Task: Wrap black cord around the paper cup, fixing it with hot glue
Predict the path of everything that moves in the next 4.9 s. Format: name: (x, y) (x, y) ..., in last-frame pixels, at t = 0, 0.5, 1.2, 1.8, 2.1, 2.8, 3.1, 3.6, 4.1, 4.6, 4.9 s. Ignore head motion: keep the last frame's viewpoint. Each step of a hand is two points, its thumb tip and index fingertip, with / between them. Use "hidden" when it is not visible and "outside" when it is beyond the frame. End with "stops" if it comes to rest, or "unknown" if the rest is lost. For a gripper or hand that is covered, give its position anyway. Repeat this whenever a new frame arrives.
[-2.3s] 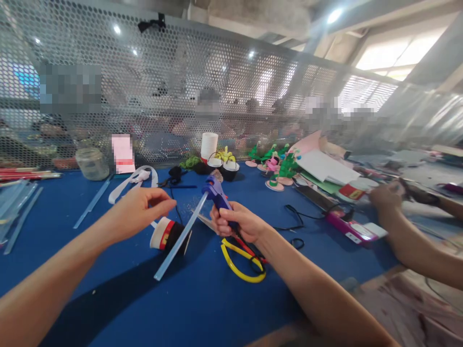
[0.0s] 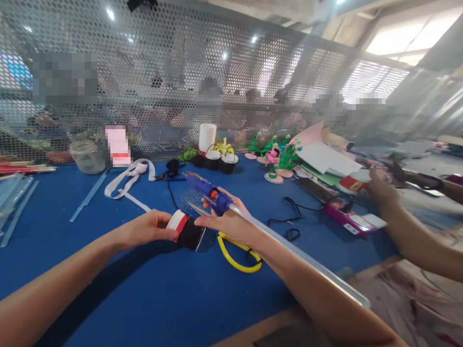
blue hot glue gun: (213, 195) (213, 199) (213, 209) (209, 223) (210, 224) (208, 225) (209, 221) (209, 225) stops
long translucent glue stick: (297, 253) (302, 231) (298, 202) (302, 217) (303, 220) (303, 228) stops
paper cup wrapped in black cord: (186, 231) (183, 231) (176, 225) (170, 228) stops
left hand: (182, 233)/(184, 235) (187, 219)/(190, 231) (174, 211)/(174, 228) (172, 208)/(167, 226) (171, 208)/(167, 226) stops
right hand: (197, 219)/(207, 205) (200, 213)/(205, 212) (202, 229)/(208, 225) (203, 234)/(214, 242) (203, 233)/(208, 237) (204, 233)/(209, 236) (205, 231)/(211, 237) (204, 232)/(208, 237) stops

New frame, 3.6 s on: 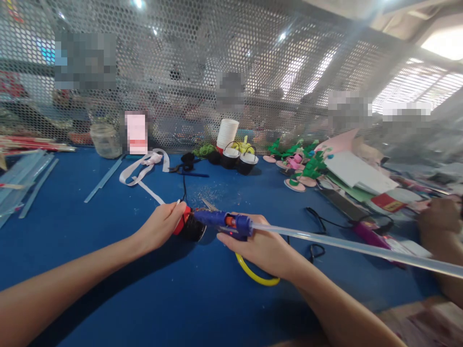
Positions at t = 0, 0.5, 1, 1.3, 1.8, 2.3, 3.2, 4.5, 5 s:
blue hot glue gun: (228, 225) (229, 222) (227, 226) (227, 225) (225, 231) (229, 223) (230, 217) (226, 229) (229, 213)
long translucent glue stick: (354, 247) (355, 238) (353, 238) (352, 242) (346, 253) (349, 240) (347, 221) (347, 236) (330, 211)
right hand: (222, 231)/(226, 237) (222, 233)/(228, 240) (221, 235)/(226, 241) (221, 235)/(227, 241) (222, 238)/(225, 244) (223, 235)/(229, 242) (225, 231)/(234, 240) (223, 238)/(231, 247) (224, 225)/(231, 232)

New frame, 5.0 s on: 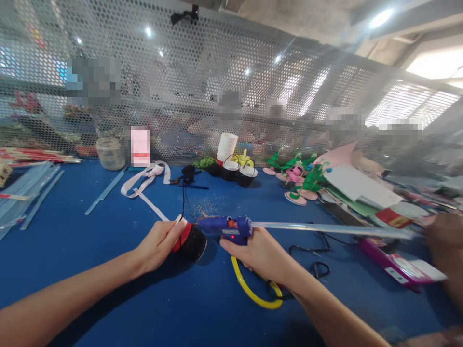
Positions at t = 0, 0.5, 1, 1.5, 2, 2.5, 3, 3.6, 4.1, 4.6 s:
blue hot glue gun: (229, 227) (244, 194) (244, 192) (249, 211) stops
long translucent glue stick: (331, 229) (291, 189) (269, 204) stops
paper cup wrapped in black cord: (190, 240) (189, 241) (188, 241) (188, 239) (197, 250) (197, 249) (198, 250) (197, 248) (198, 251) (185, 225)
black cord: (184, 200) (184, 200) (184, 200) (195, 211) (202, 217) (203, 217) (201, 219) (202, 218) (196, 213) (193, 200)
left hand: (185, 221)/(175, 243) (185, 223)/(175, 242) (186, 224)/(175, 244) (186, 220)/(179, 241) (193, 227)/(182, 249) (192, 226)/(183, 248) (190, 231)/(176, 253) (187, 230)/(176, 253) (188, 236)/(173, 258) (178, 207)/(177, 216)
right hand: (223, 241)/(231, 249) (238, 199)/(242, 207) (215, 195)/(217, 207) (197, 191)/(194, 201) (205, 196)/(204, 206) (207, 195)/(205, 206) (199, 204)/(199, 216) (202, 202)/(202, 213) (193, 218)/(197, 229) (205, 196)/(203, 202)

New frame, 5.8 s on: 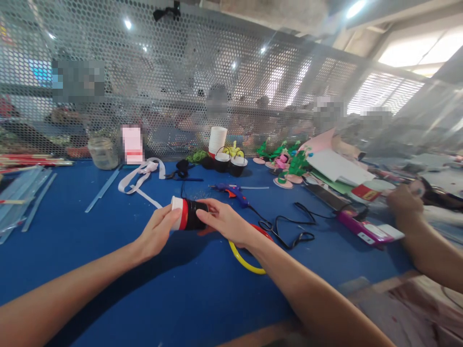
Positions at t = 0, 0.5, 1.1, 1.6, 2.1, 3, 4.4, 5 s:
blue hot glue gun: (234, 193) (234, 193) (230, 190) (231, 176) (211, 213) (203, 227) (210, 220) (207, 223)
long translucent glue stick: (255, 188) (255, 188) (260, 186) (281, 166) (299, 205) (314, 244) (315, 216) (316, 224)
paper cup wrapped in black cord: (190, 215) (186, 218) (185, 223) (181, 218) (178, 220) stops
left hand: (183, 209)/(183, 222) (188, 205)/(185, 214) (185, 209)/(174, 223) (180, 204)/(175, 218) (178, 205)/(176, 217) (175, 207)/(172, 216) (176, 206)/(173, 219) (177, 205)/(174, 219)
right hand: (198, 210)/(195, 202) (190, 234)/(194, 208) (232, 185)/(233, 183) (224, 191)/(225, 197) (210, 225)/(216, 233) (214, 234)/(214, 238) (217, 227)/(219, 233) (216, 231)/(217, 235)

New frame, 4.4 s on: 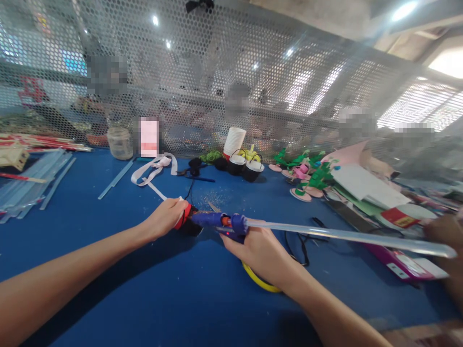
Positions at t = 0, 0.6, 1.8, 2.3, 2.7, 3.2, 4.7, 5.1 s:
blue hot glue gun: (224, 223) (221, 226) (228, 214) (230, 210) (230, 213) (225, 223) (244, 185) (243, 188)
long translucent glue stick: (349, 236) (350, 246) (336, 221) (325, 208) (327, 209) (340, 227) (279, 181) (270, 194)
right hand: (228, 231)/(230, 238) (227, 235)/(228, 240) (228, 224)/(234, 233) (226, 223)/(233, 231) (225, 225)/(231, 232) (227, 233)/(231, 239) (240, 190)/(246, 199) (220, 189)/(224, 199)

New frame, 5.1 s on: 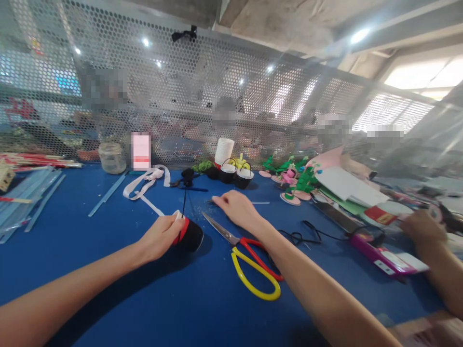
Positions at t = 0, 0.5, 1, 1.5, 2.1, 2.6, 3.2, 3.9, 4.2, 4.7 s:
blue hot glue gun: (234, 198) (235, 200) (235, 203) (236, 207) stops
paper cup wrapped in black cord: (187, 233) (185, 233) (194, 240) (195, 237) (195, 236) (196, 239) (188, 227) (195, 239) (192, 237) (191, 236)
black cord: (184, 201) (194, 209) (198, 213) (196, 213) (199, 211) (191, 203) stops
left hand: (186, 217)/(177, 234) (183, 213)/(180, 228) (191, 221)/(187, 238) (190, 223)/(184, 240) (188, 223)/(182, 240) (189, 228)/(180, 247) (182, 211)/(184, 224) (198, 223)/(191, 240) (194, 222)/(190, 236) (191, 219)/(183, 235)
right hand: (213, 199)/(217, 209) (197, 187)/(197, 199) (196, 190)/(200, 202) (190, 201)/(196, 212) (195, 195)/(200, 207) (185, 211)/(195, 223) (189, 237)/(186, 217) (196, 256)/(196, 222) (202, 241)/(203, 221) (236, 215)/(240, 216)

